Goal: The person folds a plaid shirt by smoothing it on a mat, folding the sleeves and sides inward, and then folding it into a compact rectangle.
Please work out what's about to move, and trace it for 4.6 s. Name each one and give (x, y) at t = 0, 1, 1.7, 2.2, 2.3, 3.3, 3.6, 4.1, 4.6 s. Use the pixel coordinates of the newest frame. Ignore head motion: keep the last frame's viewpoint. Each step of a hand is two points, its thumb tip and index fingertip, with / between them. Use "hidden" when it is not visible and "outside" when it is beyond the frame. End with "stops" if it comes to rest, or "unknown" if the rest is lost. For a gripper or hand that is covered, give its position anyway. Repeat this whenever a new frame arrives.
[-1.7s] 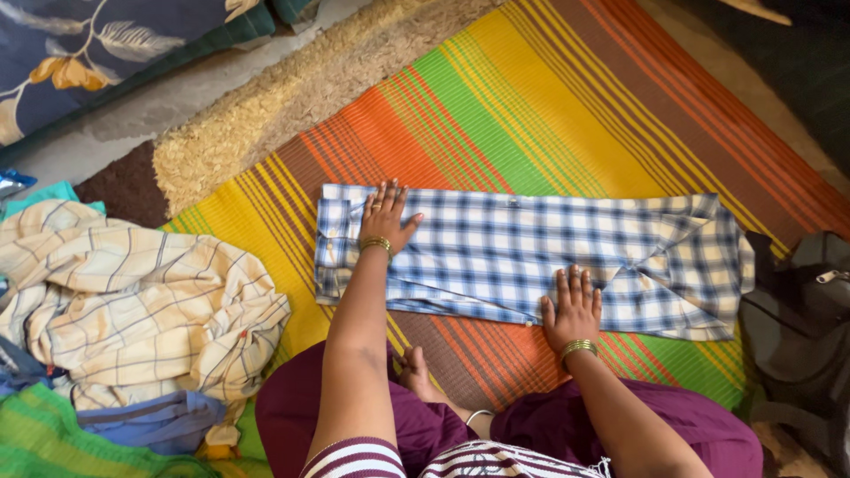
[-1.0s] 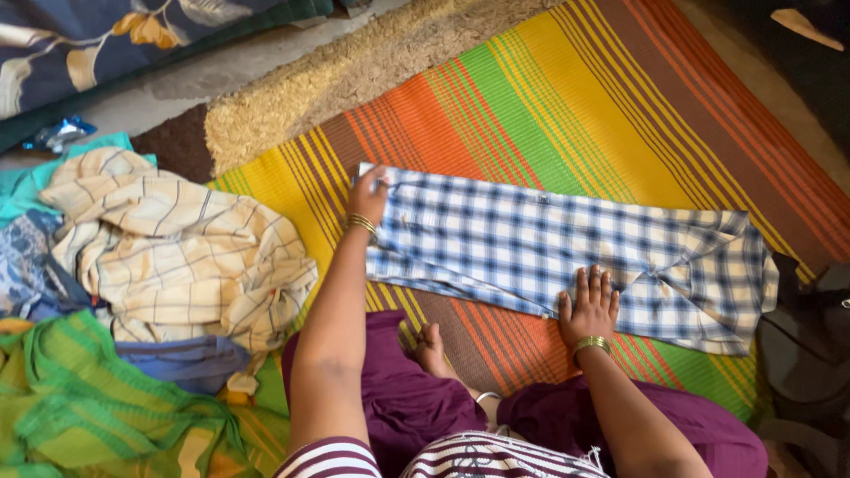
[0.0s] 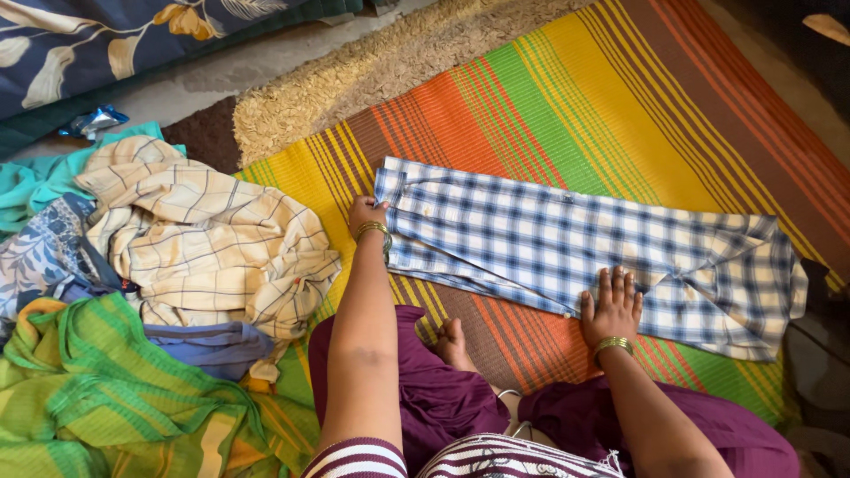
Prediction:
left hand: (388, 203)/(373, 202) (428, 209)/(414, 184) (419, 206)/(403, 181) (409, 209)/(393, 184) stops
right hand: (588, 293)/(606, 269) (427, 214)/(439, 187) (470, 216)/(488, 191) (520, 222)/(543, 199) (536, 221)/(562, 200) (655, 220)/(700, 216) (665, 218)/(713, 210) (682, 212)/(728, 203) (688, 211)/(728, 201)

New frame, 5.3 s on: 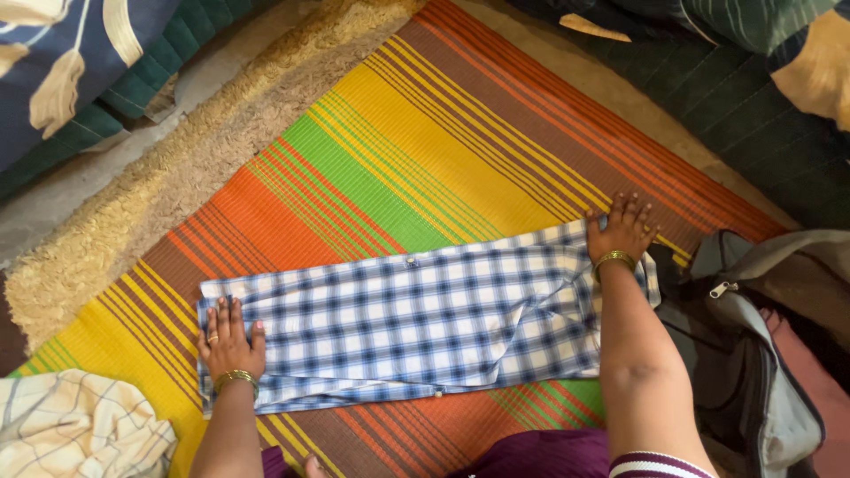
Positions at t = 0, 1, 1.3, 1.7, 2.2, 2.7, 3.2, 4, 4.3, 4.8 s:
left hand: (255, 320)/(234, 298) (338, 326)/(311, 296) (388, 363)/(378, 328) (380, 353)/(362, 322) (344, 350)/(319, 323) (310, 355)/(286, 319) (273, 345)/(247, 314) (344, 334)/(311, 311) (408, 378)/(386, 341) (398, 366)/(377, 333)
right hand: (591, 209)/(624, 190) (453, 334)/(463, 299) (479, 330)/(502, 302) (486, 335)/(513, 308) (496, 342)/(520, 315) (499, 345)/(525, 316) (497, 340)/(522, 312) (511, 335)/(533, 306) (518, 334)/(548, 307) (577, 304)/(625, 302)

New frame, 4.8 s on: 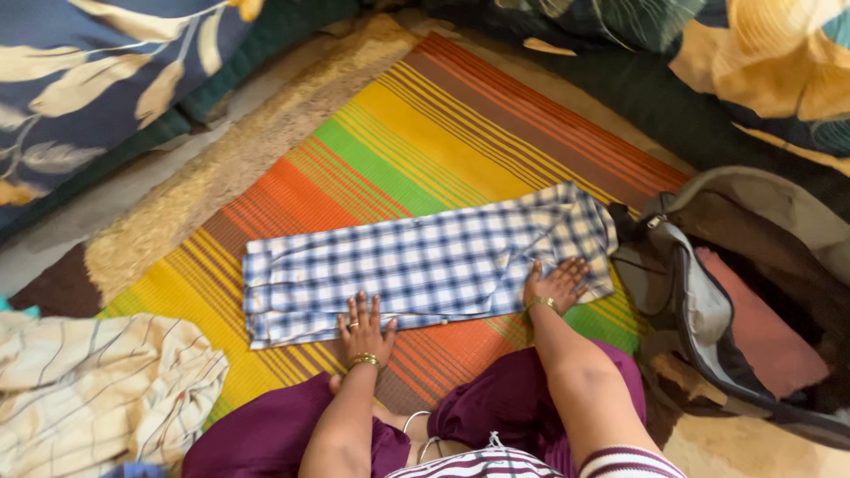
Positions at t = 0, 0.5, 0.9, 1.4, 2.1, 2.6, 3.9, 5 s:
blue and white plaid shirt: (433, 268) (433, 268) (433, 268) (433, 268) (433, 268) (433, 268) (433, 268) (455, 249)
left hand: (394, 320)/(375, 296) (395, 316)/(378, 292) (393, 315)/(376, 291) (394, 315)/(376, 289) (390, 315)/(370, 292) (389, 317)/(370, 293) (389, 311)/(369, 286) (395, 295)/(377, 275)
right hand: (539, 261)/(578, 257) (566, 237)/(596, 227) (573, 232)/(599, 222) (405, 285)/(413, 256) (503, 225)/(525, 204) (518, 209)/(550, 196) (514, 230)/(541, 213) (577, 221)/(582, 216)

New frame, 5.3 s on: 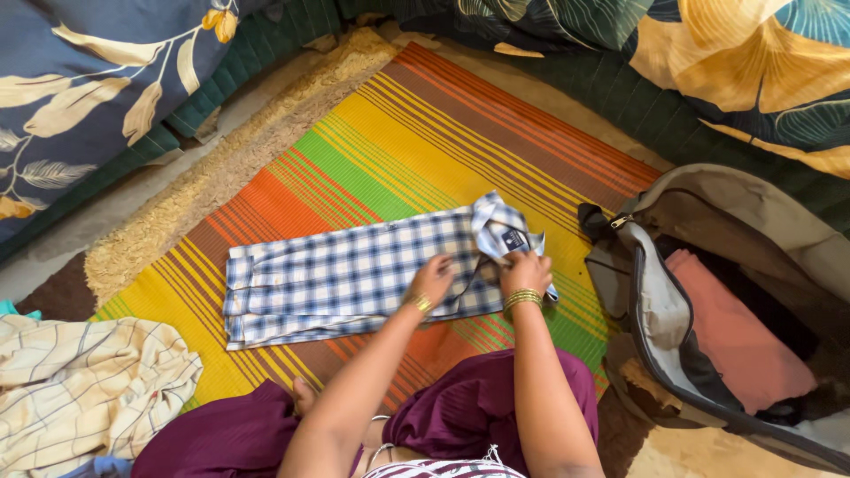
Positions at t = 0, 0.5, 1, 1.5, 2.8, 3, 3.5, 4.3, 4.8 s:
blue and white plaid shirt: (409, 271) (397, 278) (394, 281) (404, 277) (413, 272) (409, 273) (409, 274) (408, 269) (402, 273)
left hand: (453, 269)/(449, 256) (460, 239)/(460, 251) (476, 217)/(480, 223) (489, 213)/(483, 223) (528, 200)/(514, 210) (512, 195)/(505, 205) (541, 204)/(526, 210) (510, 218)/(513, 189) (515, 214)/(506, 205)
right hand: (504, 267)/(506, 260) (504, 253)/(508, 294) (529, 257)/(527, 269) (557, 257)/(553, 252) (562, 238)/(543, 242) (558, 247)/(547, 242) (538, 237)/(569, 231) (546, 218)/(549, 218) (525, 242)/(542, 236)

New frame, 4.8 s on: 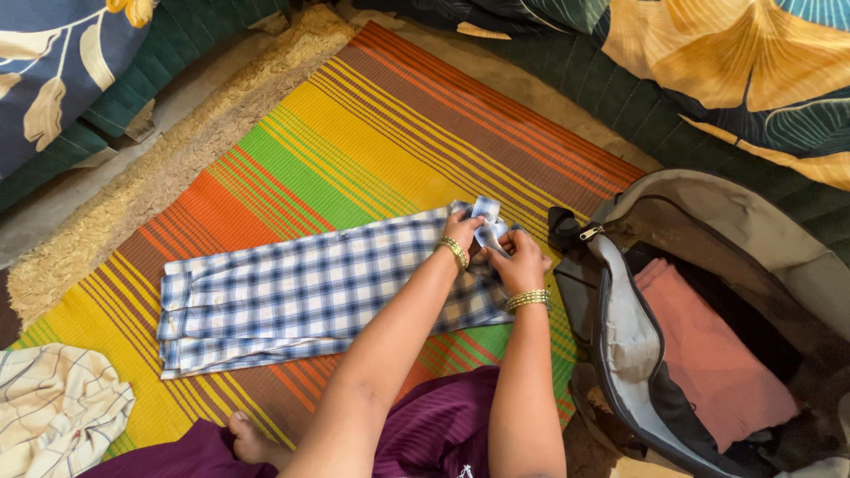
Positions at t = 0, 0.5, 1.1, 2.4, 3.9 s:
left hand: (480, 217)/(472, 206) (464, 211)/(459, 198) (471, 222)/(464, 207) (466, 218)/(458, 209) (530, 273)/(530, 275)
right hand: (484, 252)/(503, 245) (504, 257)/(513, 249) (520, 255)/(539, 257) (527, 244)/(521, 244) (598, 238)/(603, 236)

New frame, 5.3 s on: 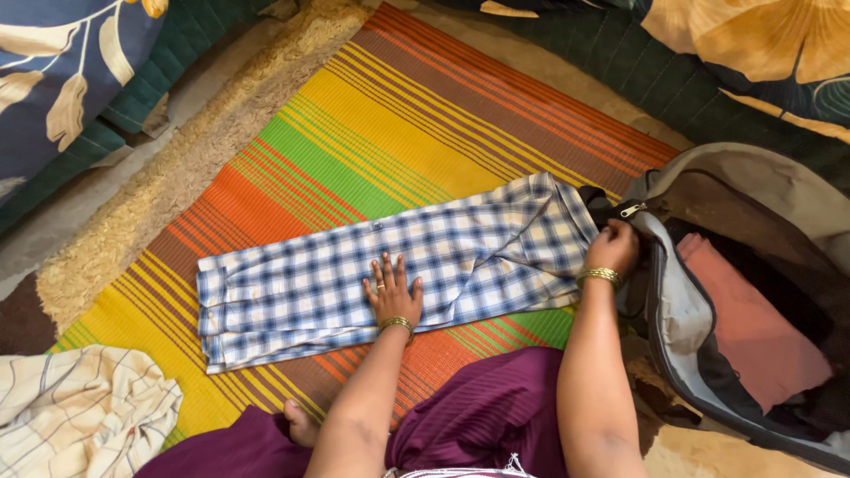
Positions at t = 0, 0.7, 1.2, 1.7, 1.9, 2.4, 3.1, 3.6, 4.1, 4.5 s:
blue and white plaid shirt: (405, 272) (386, 271) (386, 271) (350, 278) (356, 282) stops
left hand: (419, 279)/(400, 255) (343, 294)/(334, 266) (225, 316)/(178, 315) (187, 329)/(164, 334) (194, 320)/(153, 317) (244, 309)/(212, 295) (291, 305)/(275, 281) (293, 311)/(280, 286) (295, 315)/(284, 290) (288, 312)/(274, 287)
right hand: (610, 229)/(613, 222) (518, 234)/(540, 216) (453, 273)/(474, 249) (438, 296)/(453, 266) (438, 287)/(458, 259) (450, 271)/(469, 248) (492, 219)/(517, 200) (360, 266)/(367, 233) (475, 200)/(503, 184) (435, 242)/(458, 212)

